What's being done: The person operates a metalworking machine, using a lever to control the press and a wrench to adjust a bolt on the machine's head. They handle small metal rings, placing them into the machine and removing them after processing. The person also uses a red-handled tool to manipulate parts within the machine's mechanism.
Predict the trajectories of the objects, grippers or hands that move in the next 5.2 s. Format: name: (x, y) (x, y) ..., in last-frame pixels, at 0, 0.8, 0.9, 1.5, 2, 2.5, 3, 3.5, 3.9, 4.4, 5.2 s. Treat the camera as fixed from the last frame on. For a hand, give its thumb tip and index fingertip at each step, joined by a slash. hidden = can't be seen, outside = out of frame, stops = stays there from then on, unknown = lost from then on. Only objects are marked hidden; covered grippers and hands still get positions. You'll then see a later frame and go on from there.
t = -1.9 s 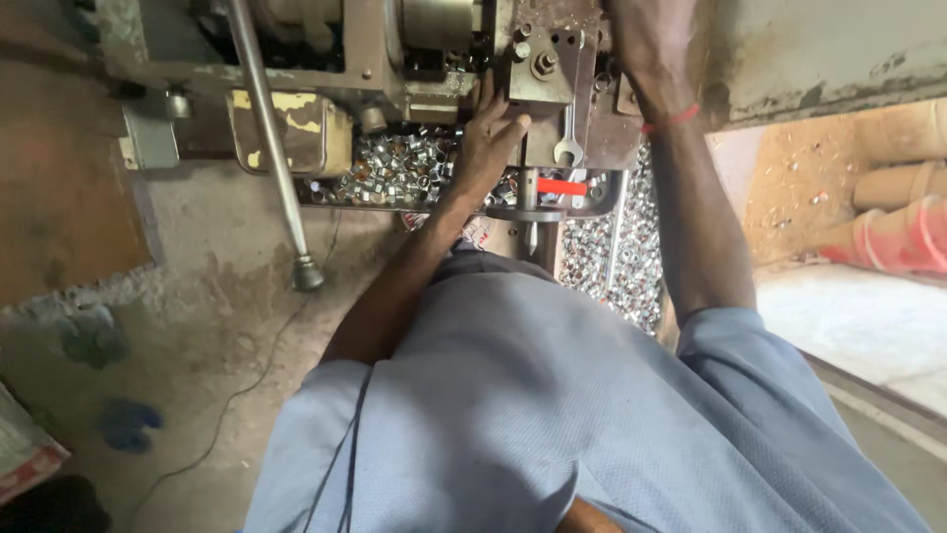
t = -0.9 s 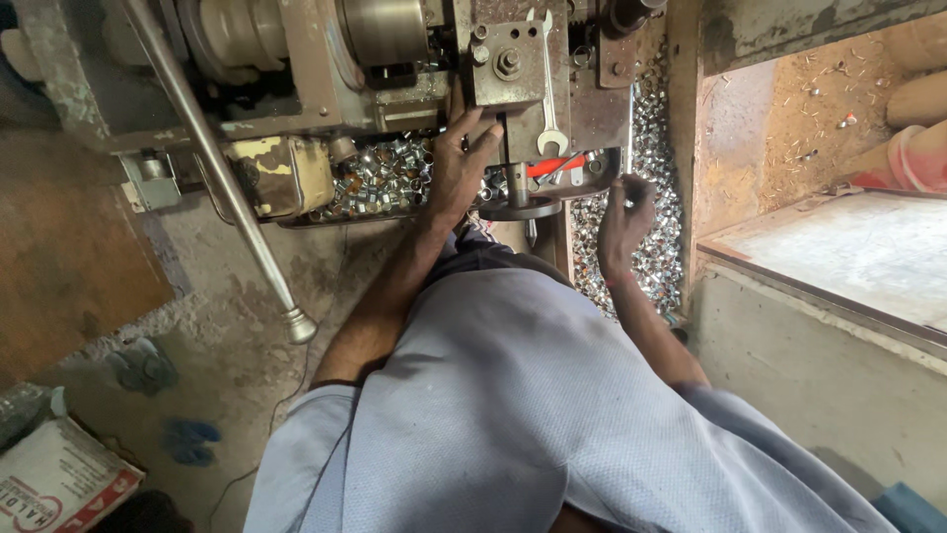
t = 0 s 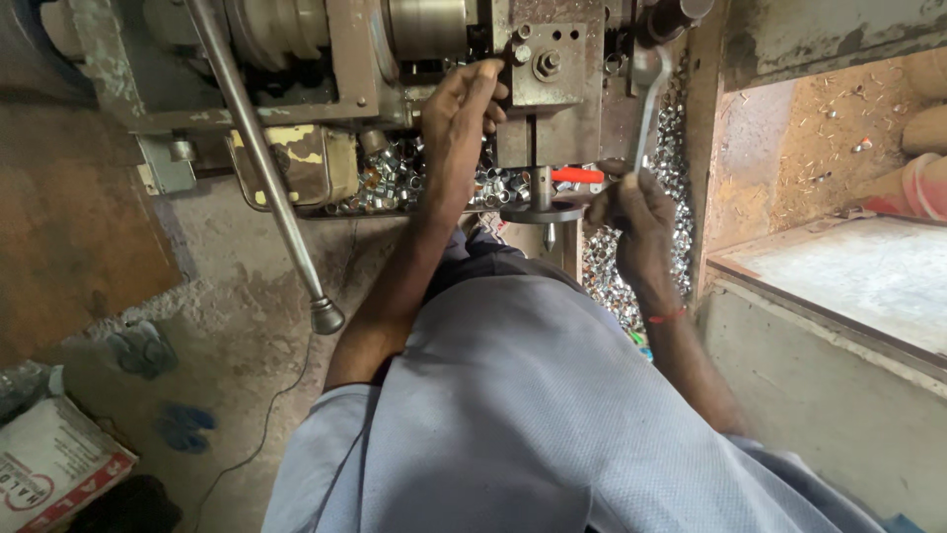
silver open-ended wrench: (645, 130) (547, 128) (530, 134) (479, 127) (499, 155) (549, 132) (523, 130) (498, 126) (484, 119) (488, 151) (549, 130)
left hand: (485, 72)/(499, 71) (506, 68)/(514, 82) (499, 83)/(502, 75) (517, 164)/(507, 130) (519, 157)/(521, 123) (524, 127)/(523, 104) (509, 170)/(525, 122) (426, 173)/(432, 197) (449, 146)/(479, 114) (507, 120)/(502, 94) (527, 124)/(529, 114)
right hand: (621, 177)/(599, 183) (557, 155)/(528, 171) (532, 161)/(507, 175) (450, 145)/(431, 159) (494, 197)/(484, 197) (546, 156)/(531, 159) (503, 142)/(485, 160) (443, 123)/(452, 157) (433, 98)/(428, 132) (496, 161)/(484, 206) (552, 129)/(548, 171)

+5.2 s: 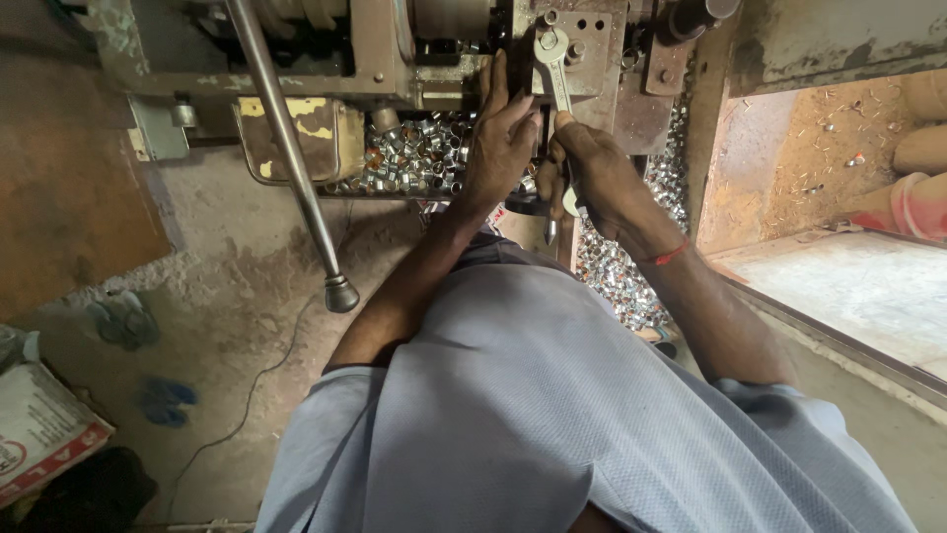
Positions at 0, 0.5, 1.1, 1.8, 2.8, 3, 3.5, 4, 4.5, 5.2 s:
silver open-ended wrench: (562, 114) (561, 95) (535, 109) (595, 105) hidden hidden hidden hidden hidden hidden
long steel lever with knob end: (281, 121) (281, 121) (281, 121) (281, 121) (321, 32) outside outside outside (292, 48) (279, 70)
stepped steel lever with thick sleeve: hidden hidden hidden hidden hidden hidden hidden outside (780, 112) (748, 135)
left hand: (537, 109)/(539, 100) (546, 92)/(553, 84) (523, 116)/(476, 35) (513, 119)/(524, 79) (363, 201)/(299, 164) (392, 170)/(338, 127) (401, 171)/(360, 146) (380, 151)/(326, 126) (353, 183)/(283, 133) (312, 200)/(252, 144)
right hand: (565, 114)/(556, 157) (549, 114)/(550, 131) (515, 152)/(524, 133) (571, 124)/(576, 120) (704, 139)/(709, 133) outside/(816, 8) unknown

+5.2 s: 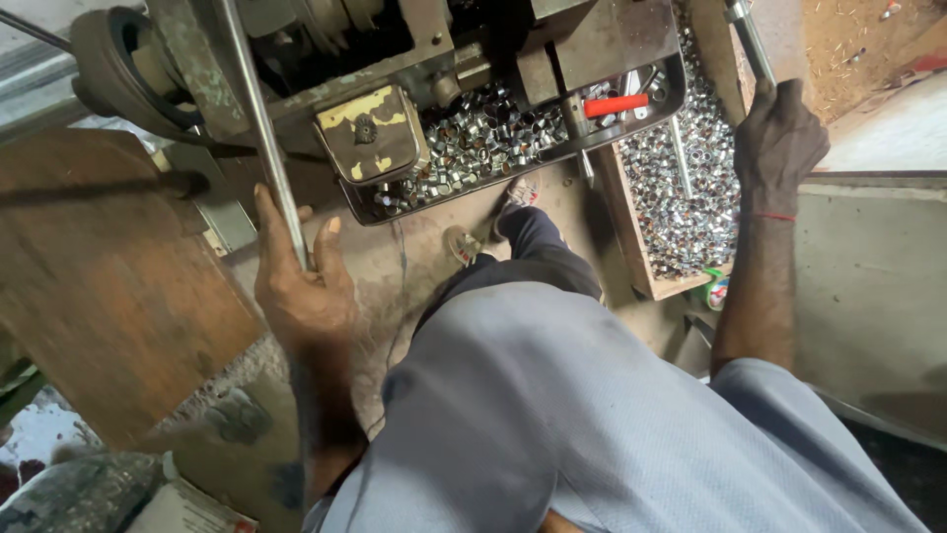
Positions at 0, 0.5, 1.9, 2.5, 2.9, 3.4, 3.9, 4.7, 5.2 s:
long steel lever with knob end: (256, 104) (213, 108) (158, 109) (145, 115) (141, 119) (104, 155) (101, 158) (119, 154) (119, 154)
stepped steel lever with thick sleeve: (738, 12) outside outside stops
dark metal handwheel: (580, 145) (580, 145) (565, 137) (563, 141) (562, 146) (558, 137) (555, 124) (563, 132) (564, 128)
left hand: (329, 223)/(257, 188) (208, 273)/(210, 253) (88, 284)/(94, 268) (77, 279)/(91, 267) (71, 291)/(83, 283) outside outside outside/(7, 324) (1, 339)/(2, 328)
right hand: (766, 89)/(774, 107) (821, 45)/(835, 66) (528, 162)/(521, 153) (527, 160)/(520, 152) (528, 168)/(525, 160) (509, 160)/(516, 166) (568, 150)/(563, 159) (538, 164)/(535, 162) (597, 131)/(590, 138)

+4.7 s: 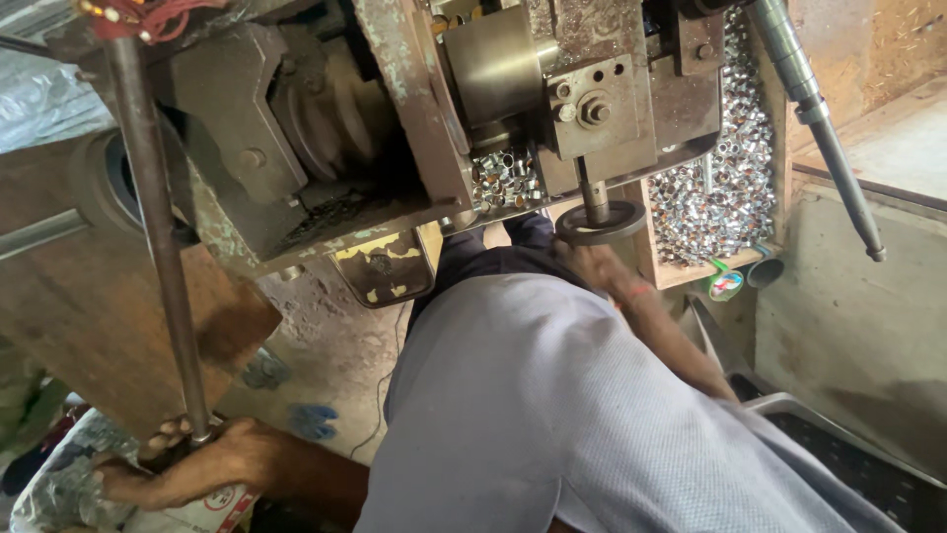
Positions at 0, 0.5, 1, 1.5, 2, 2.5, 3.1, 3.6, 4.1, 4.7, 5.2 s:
long steel lever with knob end: (160, 237) (160, 236) (158, 241) (151, 242) (151, 247) (148, 251) (145, 251) (145, 246) (164, 239) (142, 247) (146, 243)
left hand: (102, 482)/(98, 448) (102, 478)/(94, 450) (100, 482)/(96, 453) (101, 483)/(97, 459) (99, 486)/(99, 459) (102, 489)/(106, 466) (106, 497)/(106, 468) (98, 489)/(105, 463) (129, 476)/(138, 450) (87, 496)/(88, 464) (95, 491)/(100, 463)
right hand: (571, 247)/(567, 239) (635, 230)/(627, 230) (568, 256)/(557, 264) (630, 228)/(598, 243) (663, 225)/(615, 238) (678, 217)/(632, 242) (655, 218)/(628, 250) (619, 247)/(611, 258) (609, 234)/(611, 220) (601, 229)/(594, 223) (650, 213)/(613, 240)

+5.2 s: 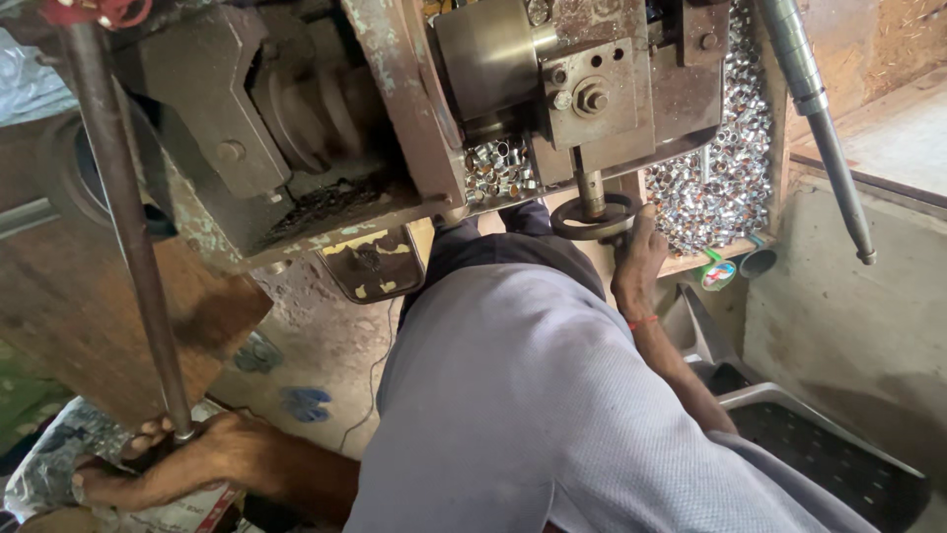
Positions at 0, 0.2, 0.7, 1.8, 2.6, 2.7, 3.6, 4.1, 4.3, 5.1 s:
right hand: (651, 208)/(612, 234) (664, 208)/(621, 235) (616, 225)/(599, 245) (566, 240)/(563, 237) (656, 207)/(618, 241) (661, 206)/(623, 237) (616, 231)/(609, 237) (583, 230)/(576, 218) (566, 243)/(569, 232) (661, 204)/(626, 241)

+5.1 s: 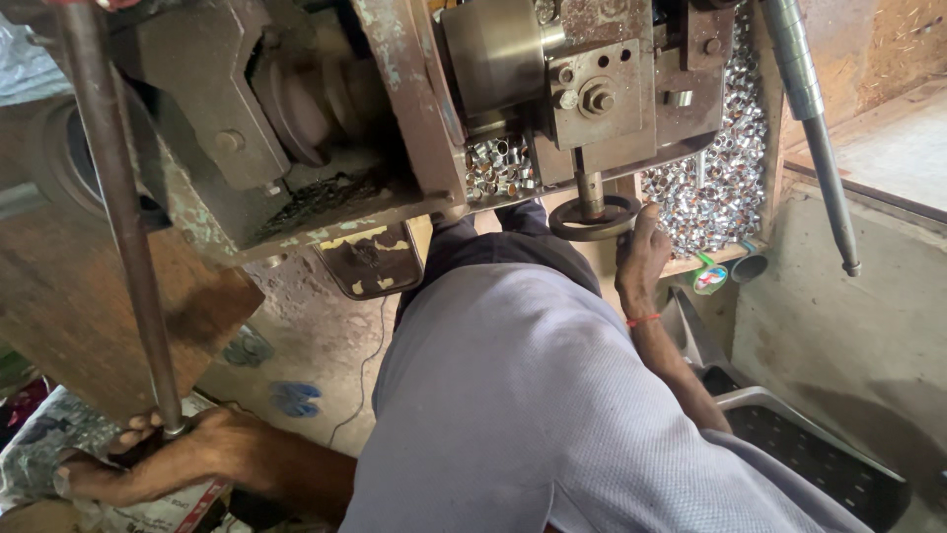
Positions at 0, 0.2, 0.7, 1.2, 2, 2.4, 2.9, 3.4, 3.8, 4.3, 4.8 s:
right hand: (658, 206)/(623, 242) (662, 206)/(626, 241) (590, 229)/(583, 222) (588, 226)/(584, 214) (608, 221)/(588, 235) (655, 209)/(617, 243) (552, 228)/(559, 225) (563, 237)/(559, 234) (575, 247)/(566, 247) (597, 226)/(583, 235) (659, 205)/(617, 233)

